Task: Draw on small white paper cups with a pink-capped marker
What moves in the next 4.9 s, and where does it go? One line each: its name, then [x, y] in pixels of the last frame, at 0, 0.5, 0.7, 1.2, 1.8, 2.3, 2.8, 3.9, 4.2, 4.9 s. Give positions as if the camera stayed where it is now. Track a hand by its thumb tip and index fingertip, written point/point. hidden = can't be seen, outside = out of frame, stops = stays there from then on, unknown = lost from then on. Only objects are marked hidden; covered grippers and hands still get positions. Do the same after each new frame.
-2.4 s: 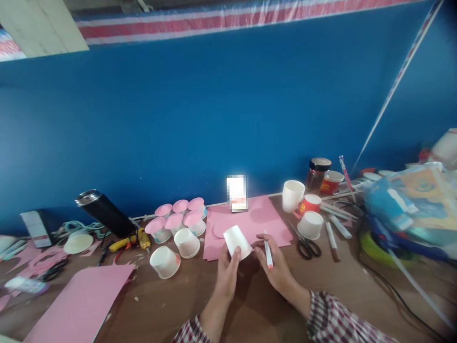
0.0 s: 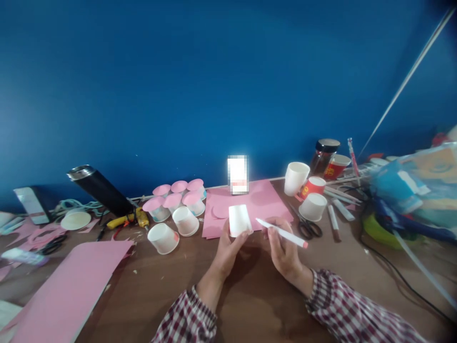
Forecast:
white marker with pink cap: [283, 233] [274, 243] [273, 246] [270, 245] [268, 245] [269, 244] [271, 241] [278, 234] stops
left hand: [245, 229]/[241, 217] [230, 225]/[235, 224] [236, 228]/[234, 222] [230, 224]/[240, 225] [231, 224]/[237, 225] [232, 225]/[239, 226] stops
right hand: [271, 228]/[265, 225] [261, 238]/[258, 236] [259, 240]/[256, 237] [256, 241]/[253, 239] [256, 241]/[252, 238] [256, 240]/[253, 237] [259, 236]/[256, 235] [265, 229]/[261, 229] stops

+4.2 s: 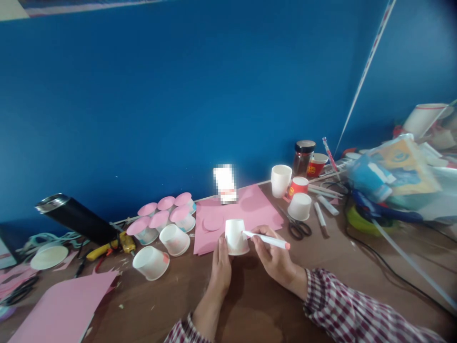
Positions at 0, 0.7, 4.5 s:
white marker with pink cap: [268, 239] [269, 239] [262, 246]

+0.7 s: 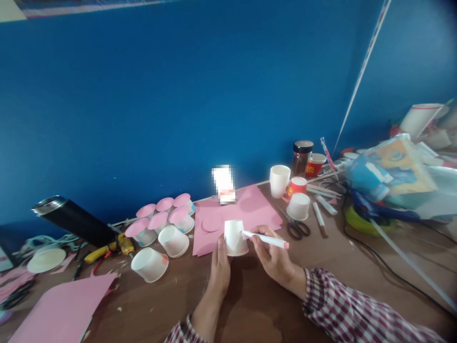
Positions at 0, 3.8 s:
white marker with pink cap: [268, 239] [261, 247]
right hand: [255, 236]/[251, 236] [249, 245]/[245, 243]

